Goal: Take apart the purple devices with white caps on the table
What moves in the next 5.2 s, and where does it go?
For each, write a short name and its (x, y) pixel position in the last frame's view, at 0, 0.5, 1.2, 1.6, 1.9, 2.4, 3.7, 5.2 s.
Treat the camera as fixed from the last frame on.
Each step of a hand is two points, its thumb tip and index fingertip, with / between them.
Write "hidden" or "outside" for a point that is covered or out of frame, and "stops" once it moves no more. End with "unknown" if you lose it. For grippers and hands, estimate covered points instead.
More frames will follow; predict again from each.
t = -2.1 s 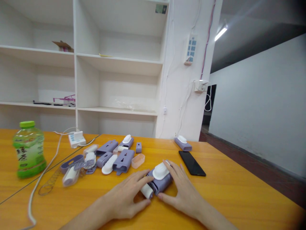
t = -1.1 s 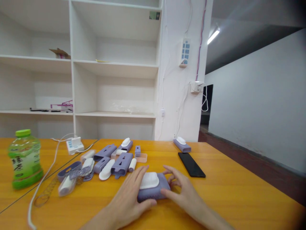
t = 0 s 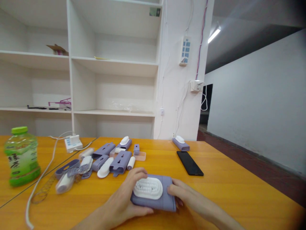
purple device body with white brush cap: (150, 192) (147, 190) (149, 186) (156, 192) (158, 196) (158, 194) (146, 197) (136, 173)
purple end cap: (169, 194) (167, 191) (171, 188) (177, 185) (175, 183) (176, 182) (176, 177) (188, 187)
left hand: (149, 212)/(147, 178) (147, 211)/(146, 172) (148, 203)/(147, 170) (138, 199)/(145, 178) (142, 202)/(148, 188) (139, 200)/(141, 206) (131, 181)/(132, 186) (157, 214)/(154, 187)
right hand: (168, 190)/(163, 192) (165, 184)/(159, 183) (168, 181)/(163, 184) (172, 175)/(169, 178) (172, 176)/(169, 175) (172, 174)/(169, 174) (177, 168)/(172, 173) (158, 202)/(154, 197)

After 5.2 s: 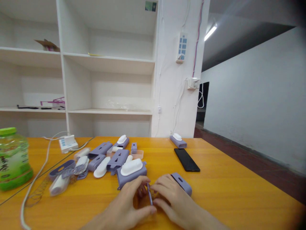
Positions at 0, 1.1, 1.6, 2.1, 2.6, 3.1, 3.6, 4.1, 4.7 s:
purple end cap: (183, 184) (183, 184) (183, 184) (183, 184) (177, 185) (159, 198) (160, 203) (164, 200) (162, 170)
metal coil spring: hidden (151, 200) (154, 189) (152, 189) (83, 182) stops
thin purple plate: (150, 195) (146, 200) (145, 187) (120, 165) hidden hidden hidden hidden hidden
left hand: (154, 212)/(151, 185) (147, 183)/(147, 195) (149, 191)/(145, 183) (129, 164)/(128, 150) (120, 163)/(124, 156) (150, 198)/(149, 200) (150, 202)/(148, 212) (150, 204)/(148, 213) (107, 150)/(107, 147)
right hand: (155, 200)/(151, 195) (154, 202)/(149, 194) (156, 193)/(152, 190) (155, 196)/(149, 187) (176, 215)/(166, 171) (145, 224)/(154, 187) (149, 229)/(152, 188) (154, 215)/(158, 185) (158, 174)/(158, 159)

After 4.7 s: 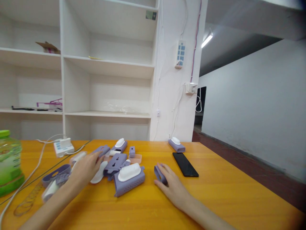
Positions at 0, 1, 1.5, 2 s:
purple device body with white brush cap: (130, 178) (143, 199) (140, 203) (140, 206)
purple end cap: (161, 175) (146, 162) stops
left hand: (105, 154)/(104, 151) (143, 211)/(142, 175) (137, 219)/(140, 172) (139, 217)/(141, 177)
right hand: (157, 179)/(157, 164) (150, 209)/(150, 170) outside/(142, 174) outside/(140, 179)

